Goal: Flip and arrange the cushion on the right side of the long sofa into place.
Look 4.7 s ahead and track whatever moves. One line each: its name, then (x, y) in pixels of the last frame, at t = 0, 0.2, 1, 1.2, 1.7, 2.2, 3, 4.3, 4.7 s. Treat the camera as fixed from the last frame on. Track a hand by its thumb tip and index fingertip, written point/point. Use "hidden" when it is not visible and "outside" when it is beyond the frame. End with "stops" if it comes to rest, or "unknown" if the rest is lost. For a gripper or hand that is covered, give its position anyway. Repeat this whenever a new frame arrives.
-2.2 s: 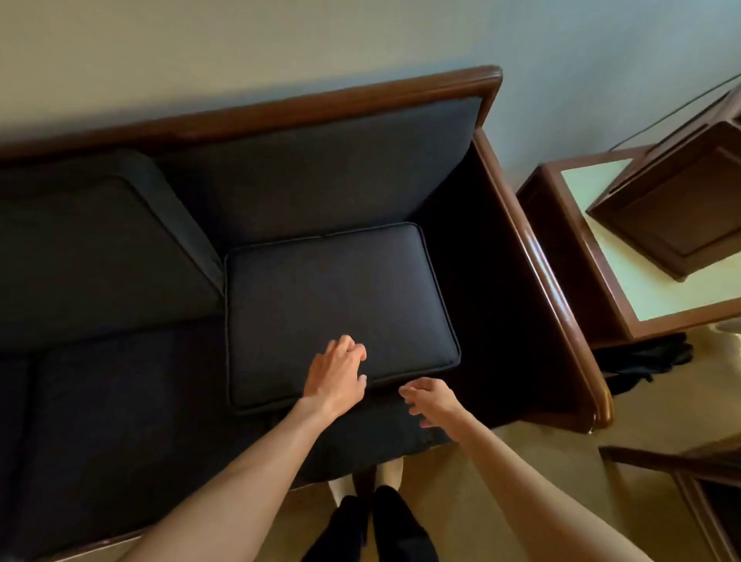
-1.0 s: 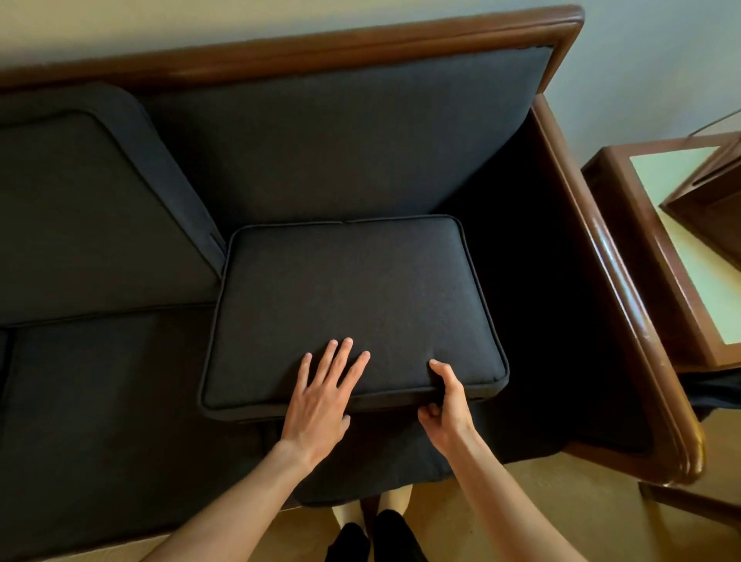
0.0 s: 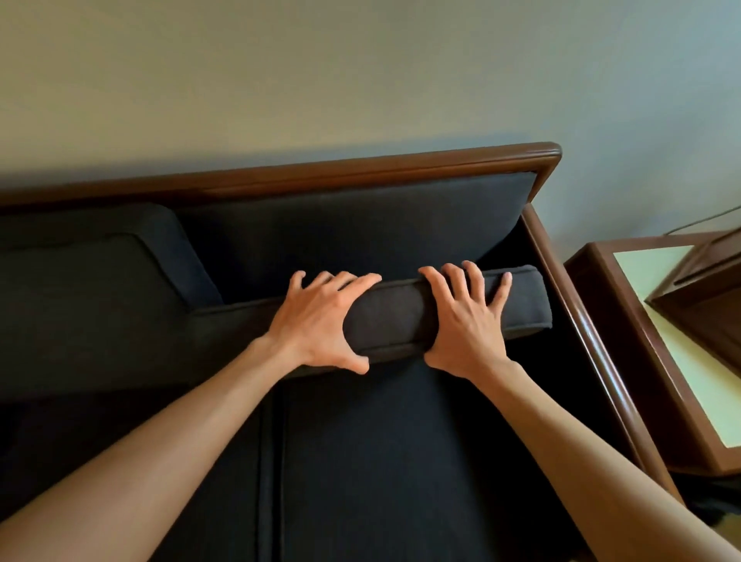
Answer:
dark gray piped sofa back cushion: (380, 321) (371, 289) (423, 282) (419, 273) (413, 259) (412, 258) (382, 259) stops
dark gray piped sofa back cushion: (87, 299) (87, 299) (87, 299) (87, 299) (87, 299) (87, 299) (87, 299) (51, 291) (23, 282)
left hand: (371, 362)/(375, 271) (355, 324)/(335, 231) (387, 310)/(384, 225) (389, 296)/(387, 213) (387, 256)/(368, 186) (378, 258)/(362, 193) outside outside outside
right hand: (431, 356)/(428, 271) (420, 314)/(416, 226) (481, 296)/(463, 222) (482, 283)/(462, 207) (468, 244)/(459, 178) (462, 246)/(452, 184) (8, 254)/(14, 204) (145, 279)/(120, 192) (143, 273)/(117, 200)

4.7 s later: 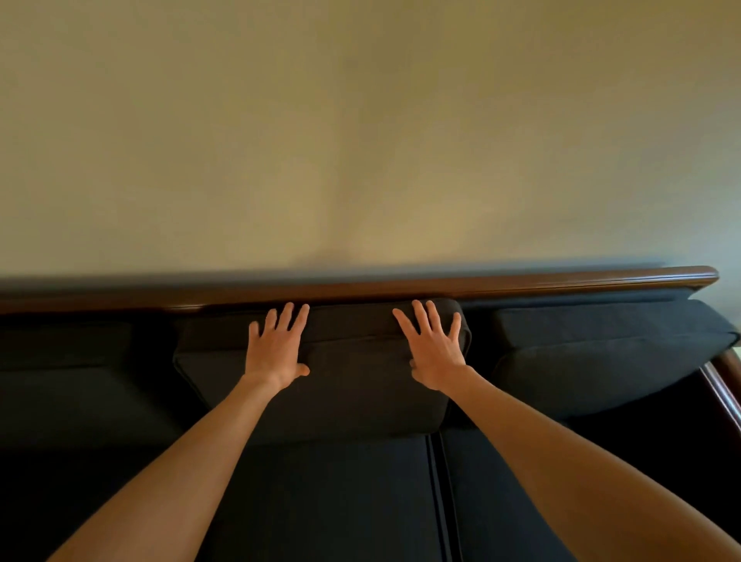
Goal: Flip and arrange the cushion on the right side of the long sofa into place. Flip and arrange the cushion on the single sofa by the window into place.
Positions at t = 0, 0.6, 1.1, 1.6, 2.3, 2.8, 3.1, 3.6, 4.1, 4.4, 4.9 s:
dark gray piped sofa back cushion: (336, 371) (374, 424) hidden hidden hidden hidden hidden hidden hidden hidden hidden
left hand: (307, 369)/(304, 304) (471, 153)/(452, 111) unknown
right hand: (413, 366)/(398, 308) (589, 157)/(567, 128) unknown

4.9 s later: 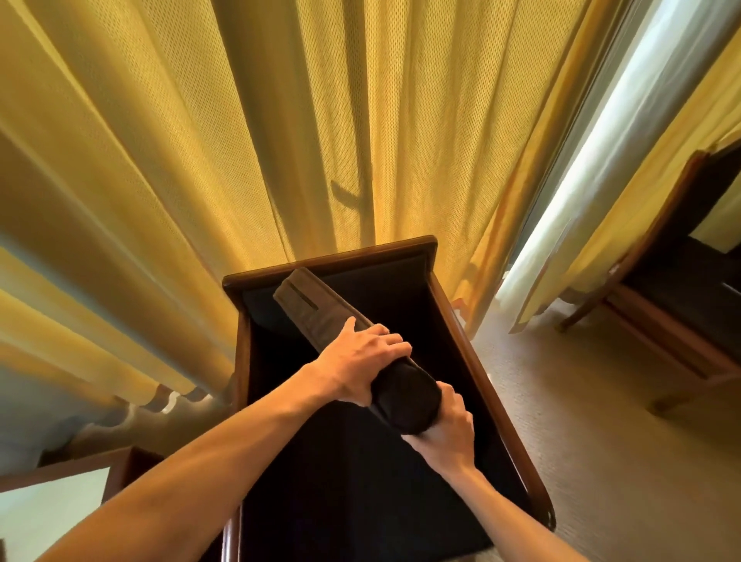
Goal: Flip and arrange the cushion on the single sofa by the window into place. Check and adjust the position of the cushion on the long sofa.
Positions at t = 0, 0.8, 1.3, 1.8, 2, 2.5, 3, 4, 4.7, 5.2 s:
dark brown-gray armchair cushion: (359, 353) (368, 365) (352, 363) (359, 385) (359, 376) (347, 334) (339, 314) (342, 304) (308, 327) hidden
left hand: (377, 399)/(410, 351) (348, 340)/(379, 293) (287, 351)/(303, 302) (302, 415)/(306, 348) (314, 393)/(319, 342) (310, 356)/(307, 316) (303, 341)/(298, 303) (280, 319)/(280, 294) (12, 207)/(9, 220) unknown
right hand: (397, 430)/(429, 386) (419, 433)/(444, 377) (398, 402)/(409, 359) (395, 408)/(385, 347) (396, 388)/(384, 339) (391, 342)/(375, 301) (399, 327)/(376, 290) (384, 295)/(372, 268) (122, 202)/(104, 198) unknown

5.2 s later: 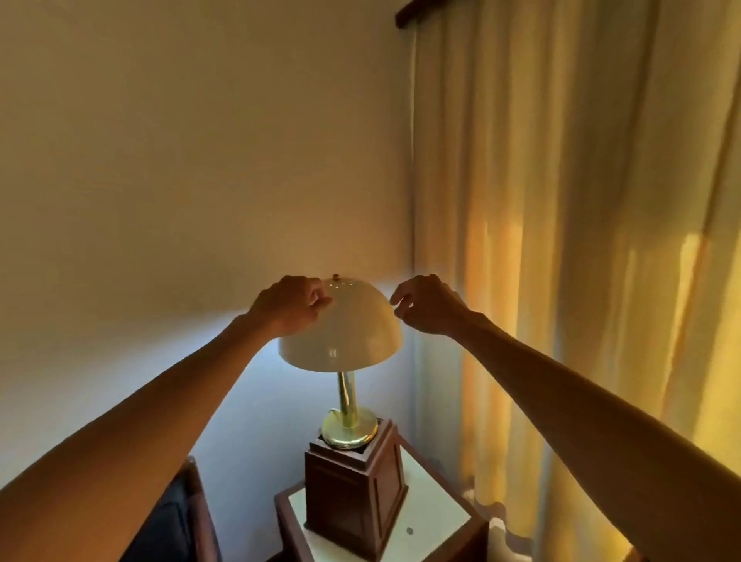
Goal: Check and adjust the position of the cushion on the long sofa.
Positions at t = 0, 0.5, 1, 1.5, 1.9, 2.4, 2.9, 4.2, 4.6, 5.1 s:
dark gray piped sofa back cushion: (164, 530) (164, 530) (164, 530) (164, 530) (36, 546) (30, 552) outside outside outside outside
left hand: (330, 298)/(323, 299) (108, 328)/(100, 330) (15, 408)/(8, 410) outside outside outside outside outside outside outside
right hand: (402, 312)/(389, 310) (185, 320)/(174, 322) (90, 393)/(78, 396) (109, 530)/(119, 497) (137, 547)/(139, 496) (132, 548)/(134, 494) outside/(64, 524) outside outside outside/(44, 551)

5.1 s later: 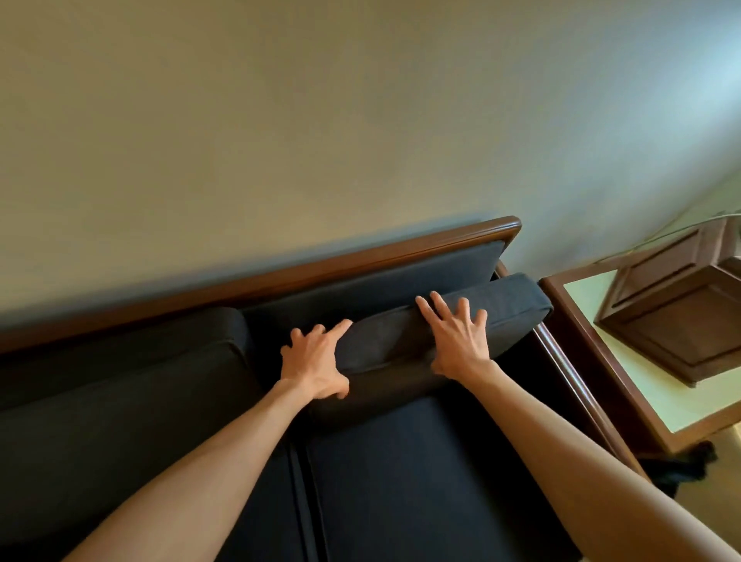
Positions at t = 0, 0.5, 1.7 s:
dark gray piped sofa back cushion: (408, 348) (418, 355) (311, 374)
left hand: (346, 395)/(346, 318) (337, 377)/(338, 312) outside
right hand: (432, 362)/(422, 294) (422, 340)/(406, 302) (82, 376)/(61, 360)

